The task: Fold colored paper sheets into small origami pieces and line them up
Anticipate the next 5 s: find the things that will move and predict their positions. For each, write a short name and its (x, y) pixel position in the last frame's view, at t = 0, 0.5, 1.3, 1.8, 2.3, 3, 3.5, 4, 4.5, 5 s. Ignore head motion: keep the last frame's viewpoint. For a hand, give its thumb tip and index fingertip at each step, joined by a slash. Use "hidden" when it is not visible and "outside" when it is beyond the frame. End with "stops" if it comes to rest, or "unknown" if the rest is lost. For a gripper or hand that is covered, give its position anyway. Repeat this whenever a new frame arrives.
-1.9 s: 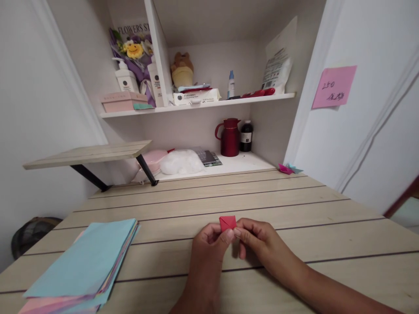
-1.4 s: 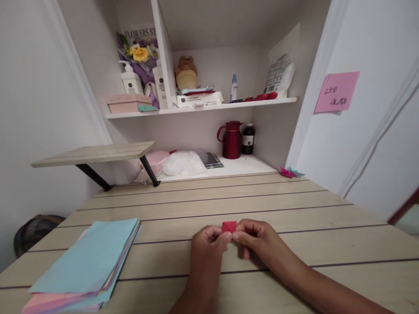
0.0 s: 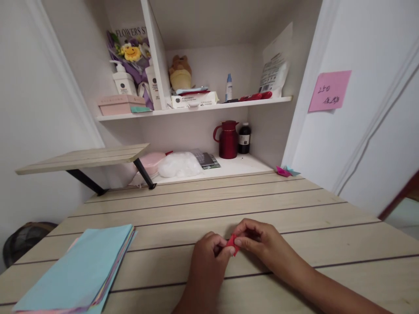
small red folded origami paper: (232, 243) (232, 240) (233, 243) (233, 247) (231, 245) (230, 245) (218, 238) (229, 241) (233, 244) (232, 245)
left hand: (229, 249)/(231, 256) (224, 240)/(228, 237) (225, 243)/(231, 245) (224, 244)/(229, 244) (219, 242)/(224, 242) (220, 243)/(224, 243) (209, 236)/(211, 236) (219, 241)/(223, 244) (224, 245)/(227, 246) (225, 244)/(226, 244)
right hand: (235, 240)/(237, 244) (237, 237)/(238, 245) (239, 241)/(233, 243) (241, 241)/(238, 247) (237, 241)/(232, 239) (236, 241)/(234, 250) (239, 230)/(239, 235) (238, 242)/(230, 242) (237, 245)/(236, 252) (237, 249)/(234, 253)

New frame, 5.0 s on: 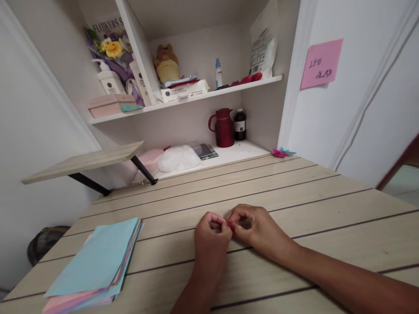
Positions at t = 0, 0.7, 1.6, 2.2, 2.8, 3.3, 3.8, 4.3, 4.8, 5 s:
small red folded origami paper: (230, 225) (226, 222) (239, 240) (234, 223) (231, 225) (235, 229) stops
left hand: (224, 225)/(225, 225) (220, 222)/(222, 223) (212, 215)/(213, 216) (222, 217)/(221, 213) (224, 221)/(230, 223) (229, 224)/(234, 229) (226, 226)/(231, 228) (224, 225)/(228, 227) (227, 232)/(236, 230) (231, 238)/(238, 231)
right hand: (235, 227)/(232, 231) (236, 222)/(228, 220) (240, 213)/(234, 214) (239, 221)/(240, 224) (236, 221)/(232, 223) (239, 224)/(236, 227) (240, 224)/(236, 228) (237, 219)/(234, 221) stops

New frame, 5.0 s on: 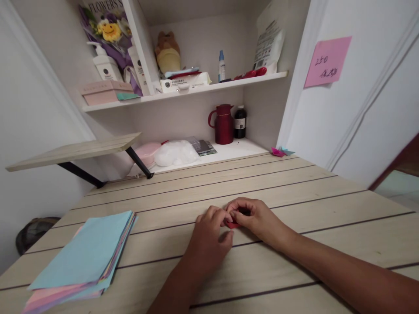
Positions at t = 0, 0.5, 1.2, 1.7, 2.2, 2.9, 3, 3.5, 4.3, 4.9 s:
left hand: (226, 234)/(233, 227) (222, 227)/(223, 231) (219, 224)/(221, 233) (221, 225)/(226, 228) (225, 229)/(226, 233) (225, 229)/(227, 232) (223, 229)/(227, 232) (218, 229)/(226, 227) (220, 231)/(223, 210) (218, 229)/(229, 222)
right hand: (232, 215)/(229, 219) (233, 224)/(224, 206) (233, 228)/(219, 207) (229, 225)/(219, 212) (234, 220)/(225, 221) (237, 220)/(227, 220) (237, 220)/(228, 221) (237, 223)/(230, 221) stops

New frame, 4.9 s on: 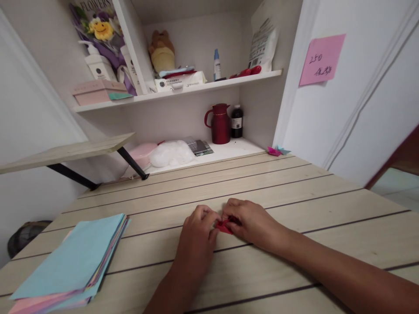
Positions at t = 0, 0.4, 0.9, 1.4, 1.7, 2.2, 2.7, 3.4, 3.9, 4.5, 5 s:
small red folded origami paper: (224, 227) (224, 226) (225, 227) (226, 228) (226, 226) (227, 225) (226, 223) (224, 220) (218, 213) (221, 212) (220, 209)
left hand: (211, 231)/(222, 224) (212, 230)/(223, 224) (216, 234)/(224, 225) (219, 233)/(222, 229) (222, 235)/(224, 228) (217, 230)/(223, 229) (217, 228)/(222, 227) (217, 227)/(220, 228) (215, 222)/(218, 225) (213, 220)/(215, 225) (214, 217)/(214, 220)
right hand: (230, 223)/(226, 225) (232, 223)/(226, 225) (234, 224)/(225, 223) (234, 226)/(226, 231) (233, 224)/(227, 226) (231, 231)/(227, 231) (237, 236)/(224, 225) (228, 224)/(232, 226) (223, 218)/(228, 218) (223, 215)/(232, 216) (223, 209)/(229, 201)

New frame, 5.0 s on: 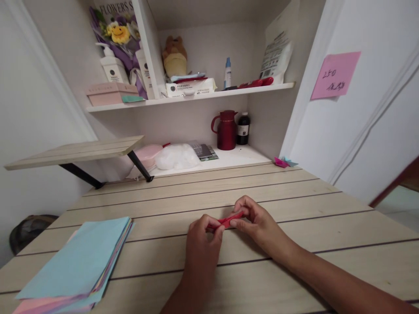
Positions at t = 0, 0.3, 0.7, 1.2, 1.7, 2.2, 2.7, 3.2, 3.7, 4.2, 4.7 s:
small red folded origami paper: (228, 221) (226, 222) (226, 219) (228, 226) (227, 221) (226, 221) (226, 225) (227, 224) (228, 225) (237, 236) (223, 224)
left hand: (220, 228)/(221, 232) (218, 221)/(206, 206) (224, 230)/(218, 214) (226, 233)/(224, 239) (225, 225)/(220, 232) (225, 223)/(220, 231) (228, 226)/(224, 234) (228, 226)/(224, 235) (228, 227)/(226, 235) (229, 239)/(229, 248) (220, 227)/(222, 235)
right hand: (231, 222)/(237, 214) (232, 219)/(233, 203) (233, 217)/(232, 201) (230, 225)/(227, 211) (241, 204)/(227, 200) (228, 226)/(226, 230) (230, 217)/(227, 238) (221, 239)/(220, 249) (224, 241)/(224, 247) (234, 213)/(235, 225) (242, 208)/(232, 204)

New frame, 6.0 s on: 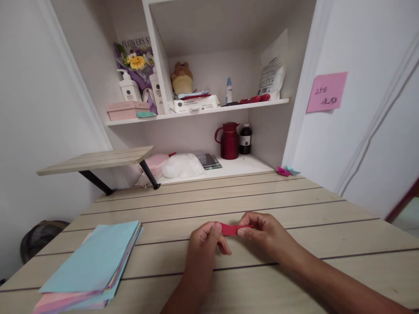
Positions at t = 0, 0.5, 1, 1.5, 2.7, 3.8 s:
small red folded origami paper: (230, 229) (231, 232) (232, 230) (230, 232) (236, 239) (237, 242)
left hand: (222, 223)/(228, 243) (216, 227)/(214, 221) (220, 243)/(229, 235) (219, 240)/(226, 242) (225, 242)/(230, 249) (227, 247)/(233, 250)
right hand: (239, 231)/(243, 235) (239, 236)/(234, 234) (242, 233)/(235, 226) (244, 229)/(240, 231) (241, 237)/(236, 231) (241, 239)/(235, 243)

